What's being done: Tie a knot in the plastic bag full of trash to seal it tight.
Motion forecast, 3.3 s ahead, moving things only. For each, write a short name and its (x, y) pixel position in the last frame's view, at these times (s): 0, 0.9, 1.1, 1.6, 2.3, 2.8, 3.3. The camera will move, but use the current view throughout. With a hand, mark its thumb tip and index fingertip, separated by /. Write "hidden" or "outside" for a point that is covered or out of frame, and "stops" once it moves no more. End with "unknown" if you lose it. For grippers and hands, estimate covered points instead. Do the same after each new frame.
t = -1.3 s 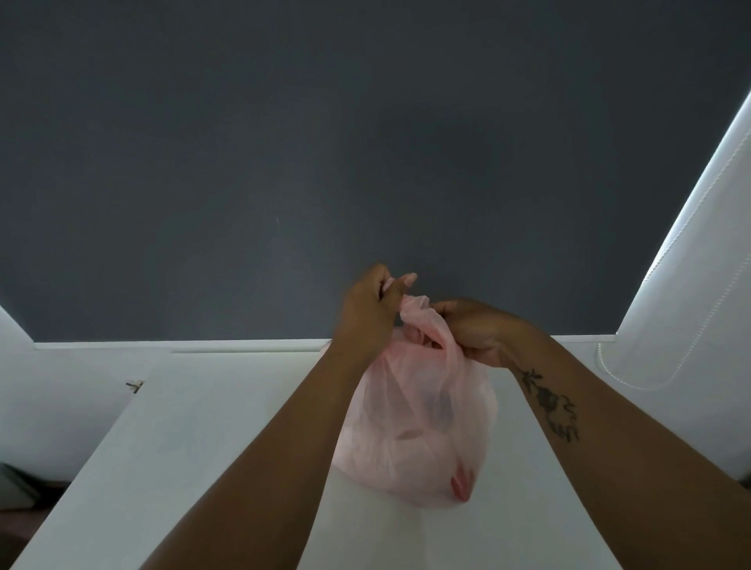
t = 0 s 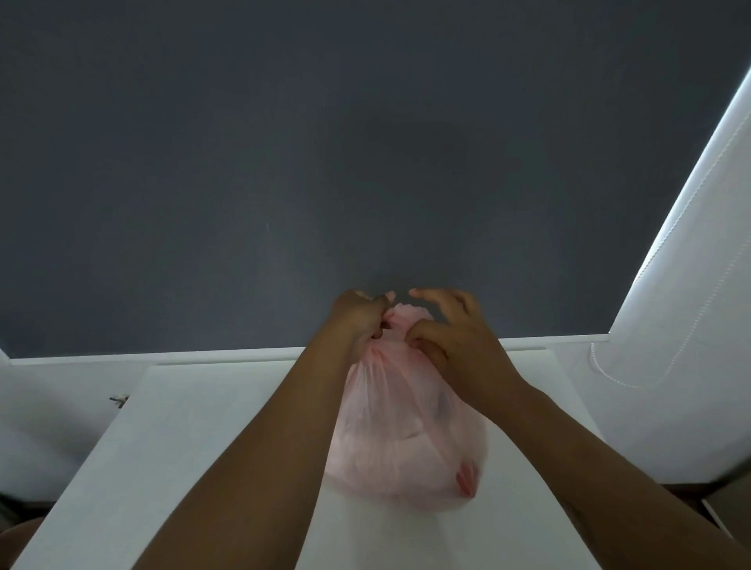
pink plastic trash bag: (404, 414) (401, 381) (399, 395) (387, 402) (717, 474) outside outside
left hand: (392, 293)/(382, 310) (299, 319)/(295, 352) (288, 287)/(249, 277) (374, 370)/(351, 324) (632, 397)/(615, 341) outside (749, 568)/(738, 528)
right hand: (412, 345)/(411, 346) (481, 319)/(487, 313) (480, 258)/(497, 240) (382, 363)/(387, 308) outside outside outside

